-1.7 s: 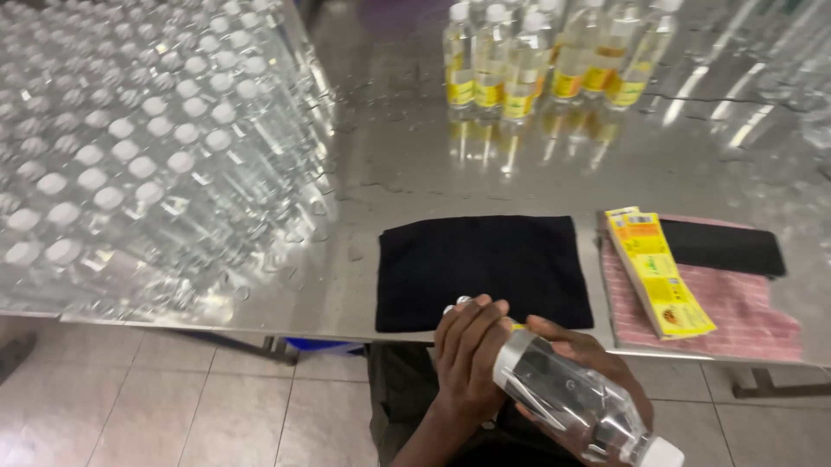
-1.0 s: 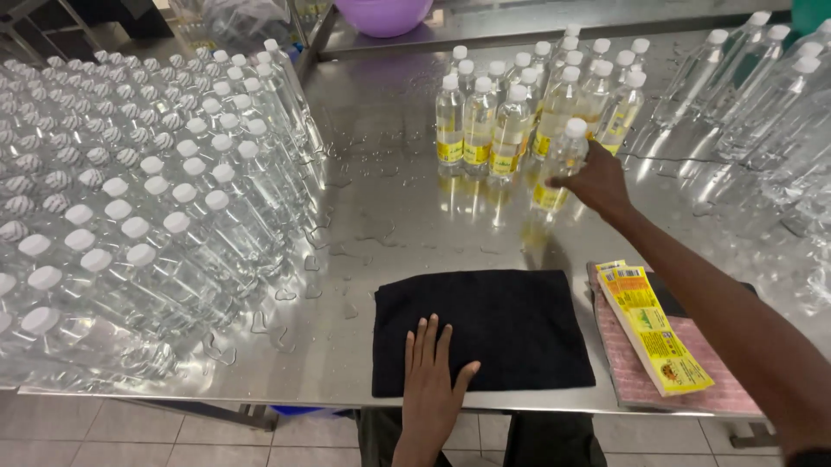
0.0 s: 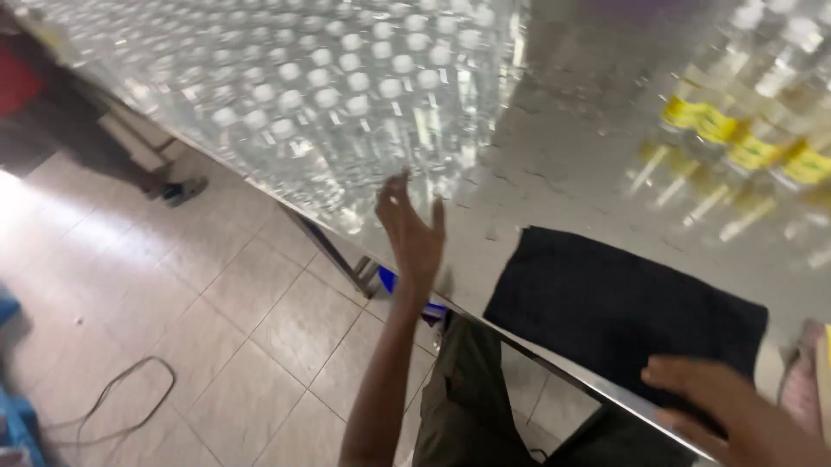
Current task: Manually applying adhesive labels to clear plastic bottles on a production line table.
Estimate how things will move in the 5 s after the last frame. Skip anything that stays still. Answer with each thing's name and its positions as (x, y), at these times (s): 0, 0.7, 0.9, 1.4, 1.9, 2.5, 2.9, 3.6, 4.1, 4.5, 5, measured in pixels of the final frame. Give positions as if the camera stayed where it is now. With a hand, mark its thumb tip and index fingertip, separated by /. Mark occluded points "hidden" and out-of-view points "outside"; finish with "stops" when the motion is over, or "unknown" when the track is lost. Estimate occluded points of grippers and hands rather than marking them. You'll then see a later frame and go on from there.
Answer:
clear plastic bottle with white cap: hidden (427, 145) (537, 213) (618, 304) (612, 311) (619, 302) (620, 305) stops
black folded cloth: (623, 318) (623, 318) (623, 318) (623, 318) (610, 314) (592, 281) (593, 283) (623, 314) stops
yellow adhesive label: hidden hidden hidden hidden hidden hidden hidden outside outside (768, 438) (710, 424)
left hand: (440, 197)/(411, 170) (452, 175)/(389, 129) (547, 222)/(500, 164) (640, 301)/(599, 236) (520, 270)/(499, 281) (631, 314)/(622, 270) (643, 310)/(626, 274) (562, 309)/(572, 277) (555, 345)/(571, 334) (680, 428)/(663, 358) (657, 394)/(658, 370)
right hand: (668, 418)/(650, 371) (662, 451)/(660, 419) (657, 420)/(658, 383) (692, 367)/(709, 353) (693, 348)/(715, 355) (627, 313)/(640, 261) (628, 297)/(638, 263) (666, 393)/(671, 363) outside outside outside

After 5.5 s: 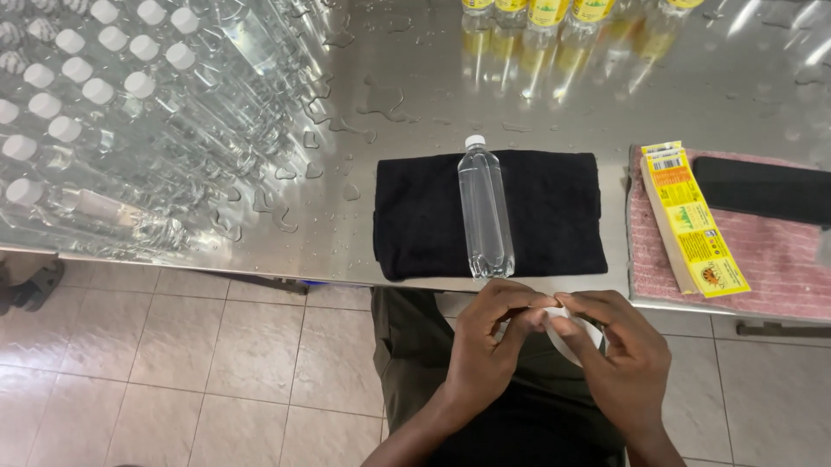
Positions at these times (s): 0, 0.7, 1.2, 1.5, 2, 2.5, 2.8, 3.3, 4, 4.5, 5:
yellow adhesive label: (569, 330) (519, 330) (572, 322) (539, 327) (504, 349) (471, 345) (512, 341) (511, 378) (450, 399) (472, 338) (500, 275)
white backing paper strip: hidden (540, 379) (528, 373) (494, 367) (454, 342) (427, 324) (367, 320) hidden hidden hidden hidden
left hand: (540, 312)/(552, 301) (500, 301)/(482, 267) (486, 345)/(486, 338) (471, 417)/(502, 336) (494, 396)/(478, 324) (403, 308)/(431, 295) (330, 324)/(337, 306) (317, 273)/(321, 269) (432, 404)/(447, 367) (450, 338)/(444, 316) (474, 292)/(467, 281)
right hand: (555, 320)/(561, 298) (609, 345)/(606, 308) (603, 336)/(618, 322) (564, 337)/(574, 334) (497, 369)/(498, 360) (495, 342)/(493, 326) (560, 341)/(563, 321) (560, 375)/(553, 367) outside/(491, 465) (550, 381)/(541, 324) (530, 285)/(539, 280)

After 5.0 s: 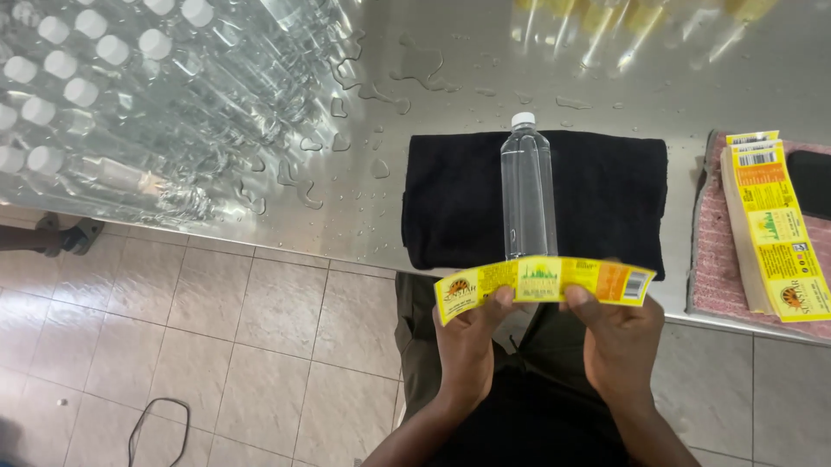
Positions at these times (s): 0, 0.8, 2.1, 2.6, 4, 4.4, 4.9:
clear plastic bottle with white cap: (528, 192) (525, 189) (527, 185) (536, 189) (530, 298) (682, 284) (590, 397)
yellow adhesive label: (540, 279) (535, 228) (534, 228) (542, 243) (564, 332) (557, 269) (532, 296)
left hand: (509, 294)/(501, 279) (511, 230)/(495, 205) (511, 232)/(493, 205) (520, 251)/(500, 208) (563, 336)/(533, 245) (644, 403)/(605, 338) (553, 332)/(528, 337)
right hand: (572, 290)/(582, 284) (558, 236)/(572, 222) (552, 233)/(566, 226) (540, 267)/(569, 228) (569, 341)/(562, 251) (597, 308)/(688, 233) (545, 421)/(630, 361)

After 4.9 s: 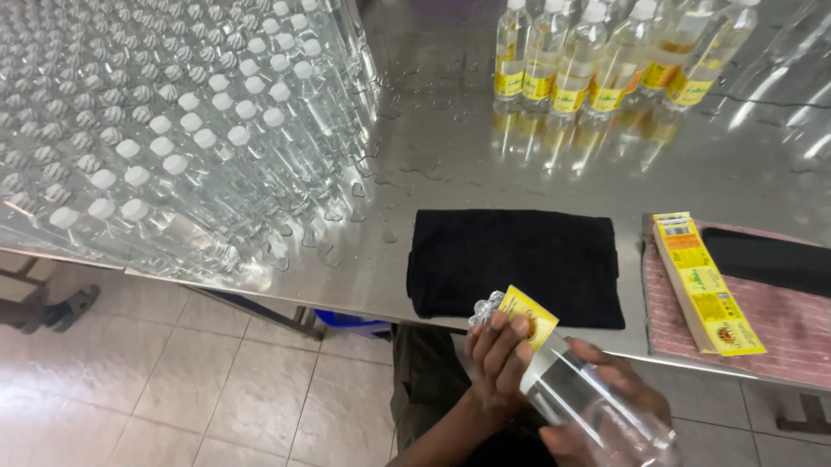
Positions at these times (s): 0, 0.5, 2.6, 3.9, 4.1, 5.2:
clear plastic bottle with white cap: (578, 396) (542, 393) (657, 77) stops
clear plastic bottle with white cap: hidden hidden (289, 194) (536, 264) (536, 264) (506, 261)
yellow adhesive label: (526, 324) (529, 355) (643, 100) stops
left hand: (545, 352)/(525, 349) (549, 350)/(529, 346) (296, 181)/(247, 170) (481, 241)/(449, 211) (449, 269)/(417, 248) (498, 291)/(502, 252)
right hand: (545, 435)/(606, 368) (552, 451)/(563, 381) (691, 344)/(695, 281) (592, 278)/(613, 273) (595, 274)/(610, 272) (511, 266)/(515, 231)

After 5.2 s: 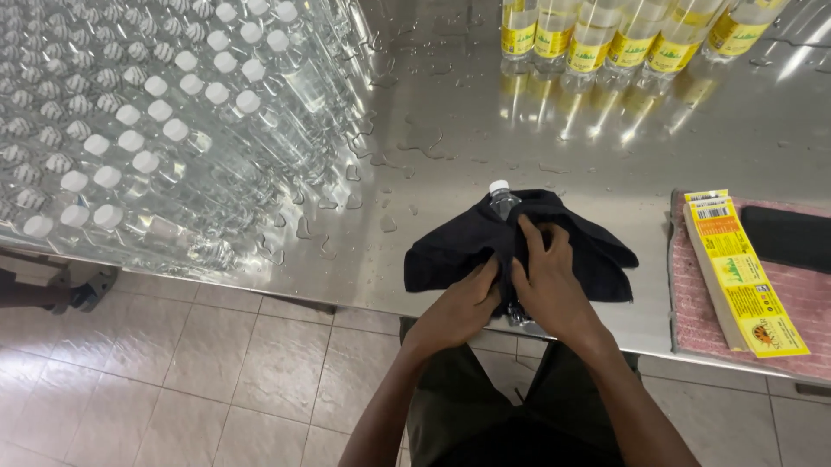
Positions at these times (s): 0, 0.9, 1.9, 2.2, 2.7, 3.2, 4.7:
yellow adhesive label: hidden hidden (748, 277) (748, 277) (737, 274) (723, 426) (624, 356)
left hand: (501, 288)/(506, 243) (435, 226)/(436, 212) (500, 276)/(486, 239) (498, 278)/(487, 241) (457, 297)/(460, 271) (632, 394)/(646, 368) (574, 342)/(568, 331)
right hand: (515, 260)/(520, 219) (596, 252)/(602, 240) (506, 291)/(552, 251) (499, 291)/(537, 255) (802, 398)/(763, 326) (759, 399)/(794, 379) (663, 353)/(667, 340)

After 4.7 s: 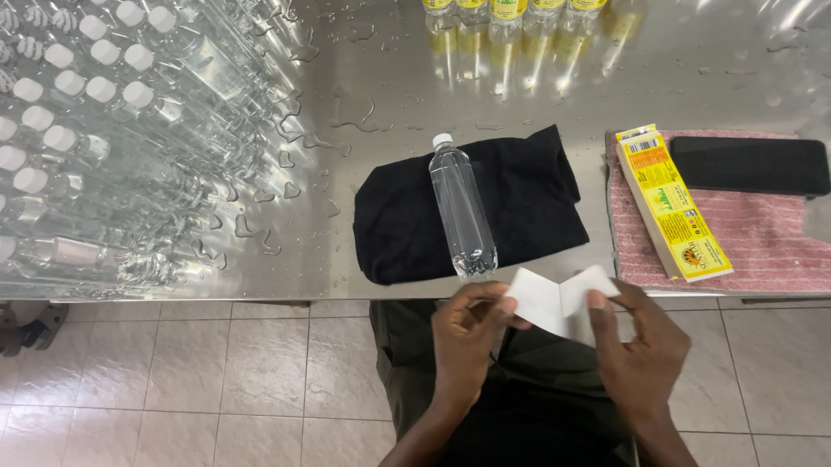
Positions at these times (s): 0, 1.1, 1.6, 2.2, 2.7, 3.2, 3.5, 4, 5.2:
yellow adhesive label: (561, 305) (507, 345) (486, 357) (450, 347) (567, 357) (482, 379) (455, 399) (463, 313) (465, 223)
white backing paper strip: hidden (503, 405) (480, 334) (396, 342) hidden hidden hidden hidden hidden
left hand: (513, 299)/(509, 289) (486, 333)/(484, 318) (482, 431)/(474, 356) (356, 324)/(391, 316) (305, 287)/(310, 290) (363, 388)/(380, 389) (448, 427)/(437, 394) (431, 347)/(434, 312) (445, 237)/(427, 219)
right hand: (598, 295)/(602, 282) (528, 341)/(533, 308) (512, 369)/(528, 348) (482, 371)/(497, 342) (631, 347)/(636, 327) (534, 396)/(541, 368) (458, 461)/(460, 401) (505, 361)/(485, 327) (486, 235)/(499, 220)

